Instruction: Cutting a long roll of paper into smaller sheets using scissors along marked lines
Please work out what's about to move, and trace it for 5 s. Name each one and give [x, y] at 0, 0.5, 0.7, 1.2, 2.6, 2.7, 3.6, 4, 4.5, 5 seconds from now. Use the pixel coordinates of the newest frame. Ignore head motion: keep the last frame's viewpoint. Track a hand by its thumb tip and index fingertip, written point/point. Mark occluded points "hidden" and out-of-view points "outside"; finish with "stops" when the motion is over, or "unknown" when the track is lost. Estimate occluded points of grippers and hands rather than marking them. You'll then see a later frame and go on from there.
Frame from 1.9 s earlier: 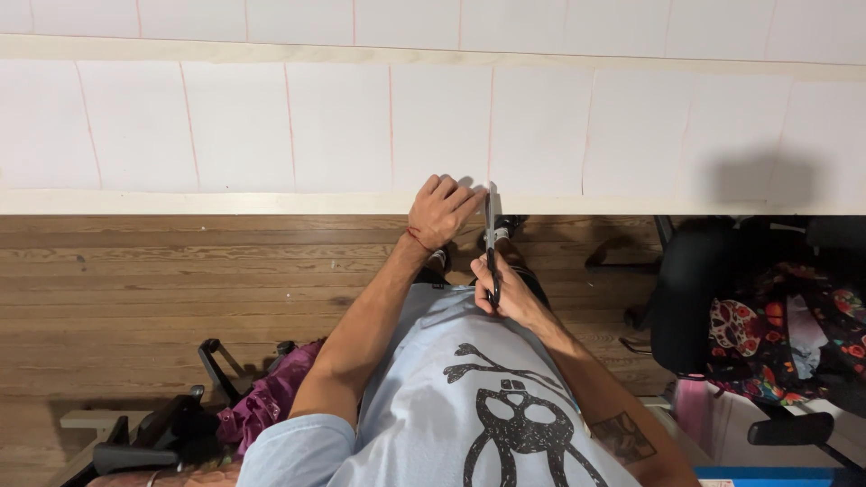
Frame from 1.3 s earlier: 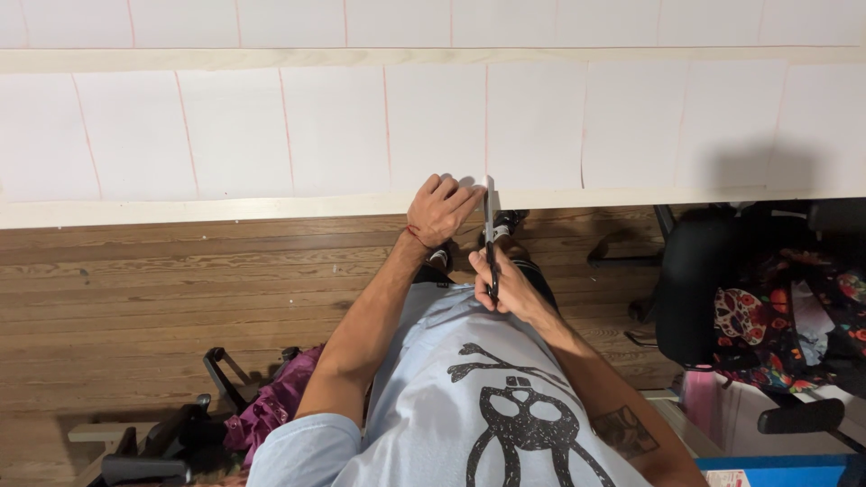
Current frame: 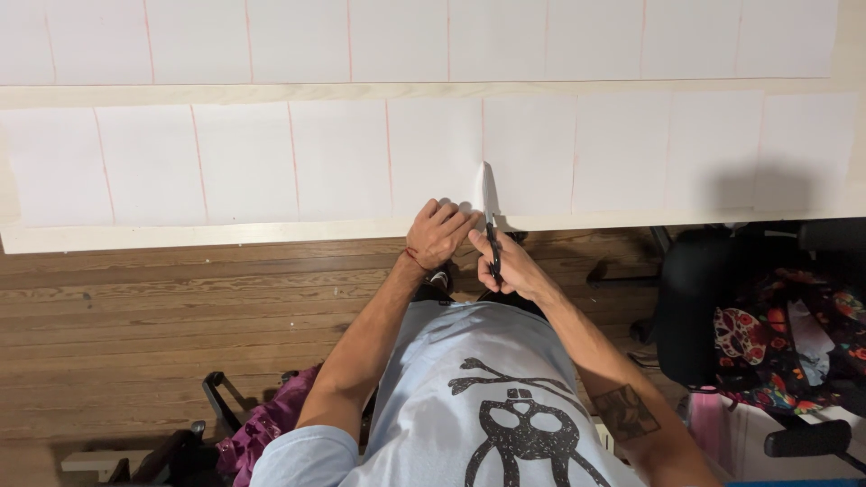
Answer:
black-handled scissors: [491, 226] [491, 216] [491, 215] [490, 213] [491, 159] [491, 157] [464, 246] [446, 274] [435, 257] [448, 248]
white paper strip with red lines: [294, 161] [292, 159] [291, 160] [292, 159] [296, 159] [295, 157] [254, 176] [254, 176] [253, 171] [264, 172]
left hand: [473, 222]/[479, 216] [482, 234]/[478, 220] [487, 239]/[479, 223] [487, 239]/[481, 220] [488, 234]/[482, 220] [488, 234]/[483, 219] [443, 224]/[423, 196] [382, 237]/[368, 216] [385, 217]/[371, 189] [380, 211]/[366, 190]
right hand: [471, 226]/[473, 249] [476, 212]/[468, 235] [479, 209]/[469, 234] [473, 211]/[472, 242] [470, 159]/[473, 189] [470, 158]/[474, 184] [454, 258]/[483, 300] [438, 294]/[452, 297] [431, 277]/[441, 282] [443, 257]/[448, 279]

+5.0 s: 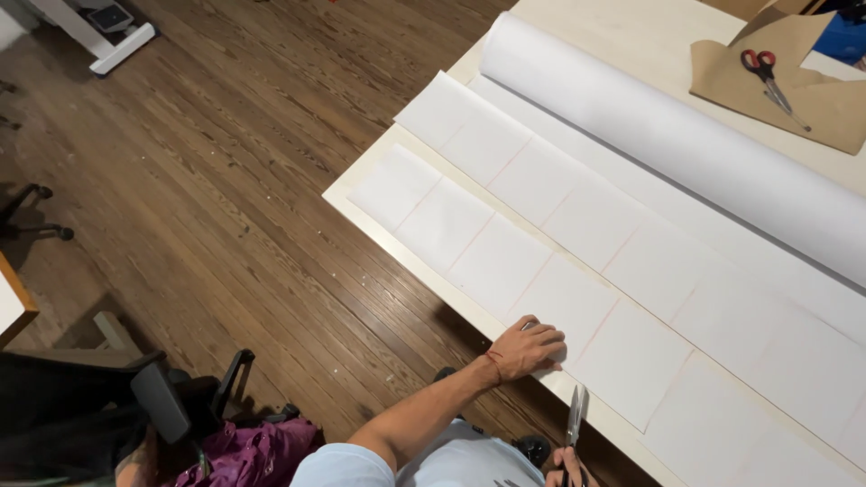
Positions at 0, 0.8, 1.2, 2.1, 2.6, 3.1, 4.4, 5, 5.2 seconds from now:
black-handled scissors: [572, 436] [573, 431] [567, 425] [552, 409] [551, 408] [557, 401] [578, 380] [581, 371] [588, 363]
white paper strip with red lines: [503, 277] [508, 260] [508, 260] [513, 256] [514, 255] [514, 257] [508, 260] stops
left hand: [563, 366]/[562, 344] [450, 481]/[489, 453] [557, 347]/[559, 330] [572, 365]/[568, 363] [571, 367]/[571, 365] [572, 367]/[573, 365] [565, 388]/[569, 374] [563, 393]/[563, 374] [562, 394]/[561, 375]
right hand: [565, 439]/[552, 460] [562, 425]/[561, 455] [560, 431]/[542, 447] [538, 407]/[524, 424] [538, 405]/[522, 421] [544, 396]/[527, 410] [569, 369]/[542, 382] [571, 360]/[552, 378] [576, 353]/[558, 373]

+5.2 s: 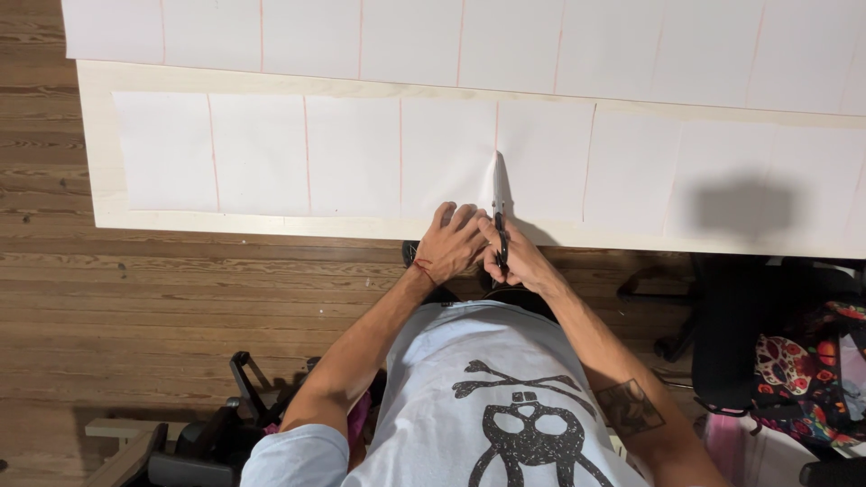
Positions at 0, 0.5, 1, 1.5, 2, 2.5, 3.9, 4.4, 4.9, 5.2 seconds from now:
black-handled scissors: [499, 212] [501, 198] [500, 175] [502, 157] [491, 241] [416, 272] [402, 269] [400, 259] [395, 250] [392, 241]
white paper strip with red lines: [353, 156] [354, 156] [354, 157] [309, 154] [305, 153] [305, 153] [293, 161] stops
left hand: [496, 247]/[486, 228] [495, 244]/[490, 224] [496, 242]/[487, 226] [498, 238]/[495, 221] [462, 236]/[458, 217] [393, 215]/[388, 210] [387, 223]/[391, 219] [384, 226]/[389, 219] stops
right hand: [481, 215]/[479, 237] [480, 197]/[481, 235] [481, 175]/[484, 199] [482, 161]/[486, 184] [482, 250]/[476, 278] [401, 285]/[402, 299] [383, 277]/[389, 291] [380, 268]/[388, 281] [374, 251]/[383, 267] [368, 238]/[378, 258]

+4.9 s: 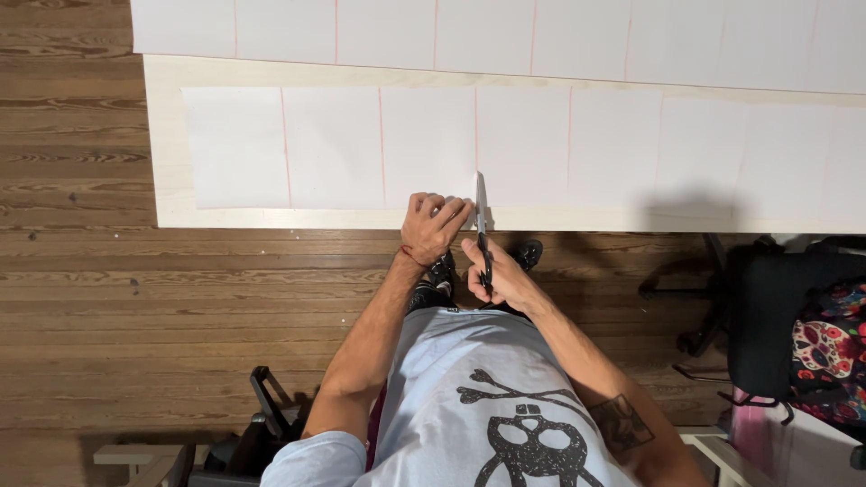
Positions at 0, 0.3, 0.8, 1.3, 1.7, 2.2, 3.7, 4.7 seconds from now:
black-handled scissors: [482, 235] [483, 225] [483, 213] [486, 211] [483, 211] [481, 195] [490, 170] [400, 256]
white paper strip with red lines: [382, 147] [382, 147] [380, 146] [383, 148] [380, 148] [380, 148] [335, 147] [314, 145]
left hand: [467, 213]/[470, 205] [464, 214]/[470, 204] [466, 217]/[471, 209] [483, 236]/[480, 211] [478, 234]/[479, 208] [477, 234]/[478, 208] [483, 234]/[483, 206] [384, 208]/[381, 205]
right hand: [465, 236]/[464, 254] [464, 221]/[464, 244] [465, 209]/[463, 228] [471, 204]/[461, 235] [462, 211]/[462, 230] [459, 190]/[462, 227] [475, 173]/[477, 219] [383, 271]/[390, 284]

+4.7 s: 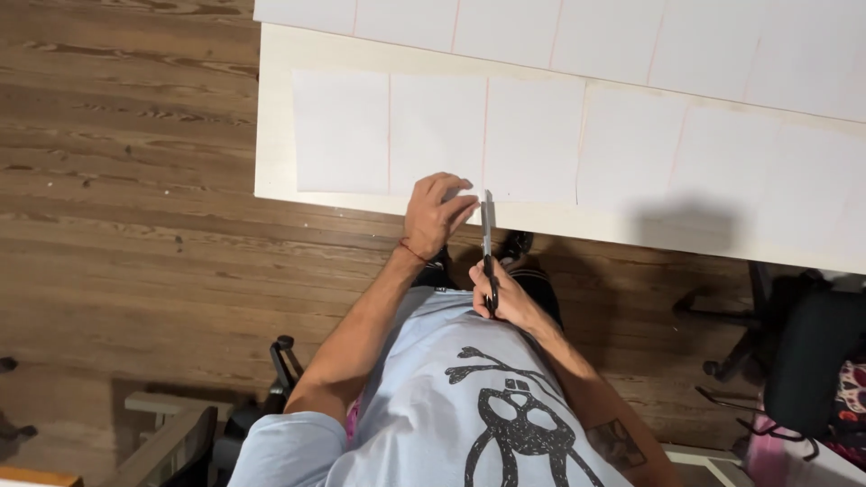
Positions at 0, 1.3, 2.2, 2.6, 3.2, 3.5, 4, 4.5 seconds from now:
black-handled scissors: [487, 253] [486, 239] [485, 208] [487, 204] [486, 198] [485, 185] [488, 164] [489, 137]
left hand: [478, 204]/[474, 200] [470, 206]/[477, 197] [468, 209]/[474, 203] [477, 218]/[477, 205] [484, 228]/[481, 205] [486, 231]/[482, 205] stops
right hand: [471, 267]/[471, 279] [467, 250]/[470, 266] [466, 207]/[467, 228] [469, 203]/[465, 215] [464, 195]/[465, 219] [466, 179]/[466, 217] [465, 158]/[468, 203] [465, 132]/[471, 175]

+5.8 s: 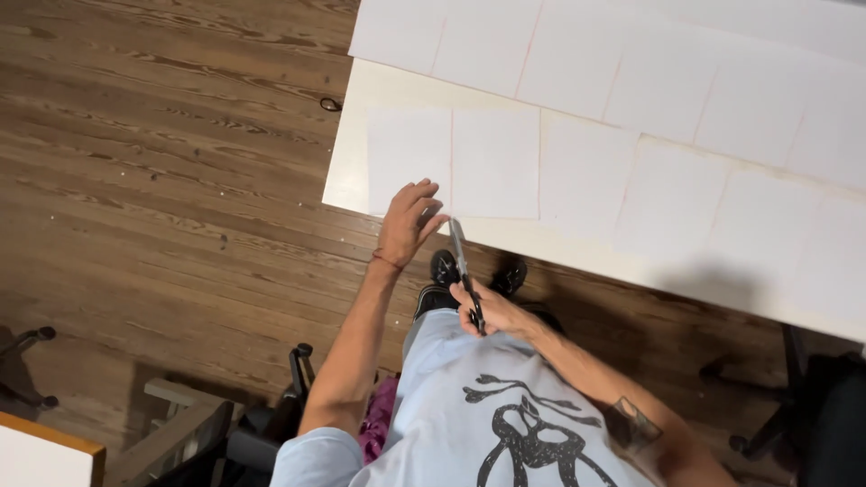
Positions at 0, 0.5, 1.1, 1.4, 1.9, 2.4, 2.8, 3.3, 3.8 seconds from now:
black-handled scissors: [464, 275] [452, 267] [455, 262] [454, 260] [455, 247] [449, 229] [446, 216] [442, 201] [444, 198]
white paper strip with red lines: [452, 162] [444, 157] [442, 158] stops
left hand: [449, 215]/[441, 204] [447, 212]/[444, 211] [444, 211]/[443, 211] [443, 210]/[440, 209] [442, 211]/[440, 208] [440, 210]/[438, 207] [440, 212]/[438, 206] [441, 213]/[439, 207] [454, 236]/[447, 210]
right hand: [451, 283]/[455, 296] [436, 275]/[441, 288] [437, 273]/[443, 285] [435, 271]/[443, 283] [436, 256]/[443, 270] [430, 234]/[438, 254] [426, 219]/[434, 239] [420, 199]/[426, 223] [422, 193]/[429, 217]

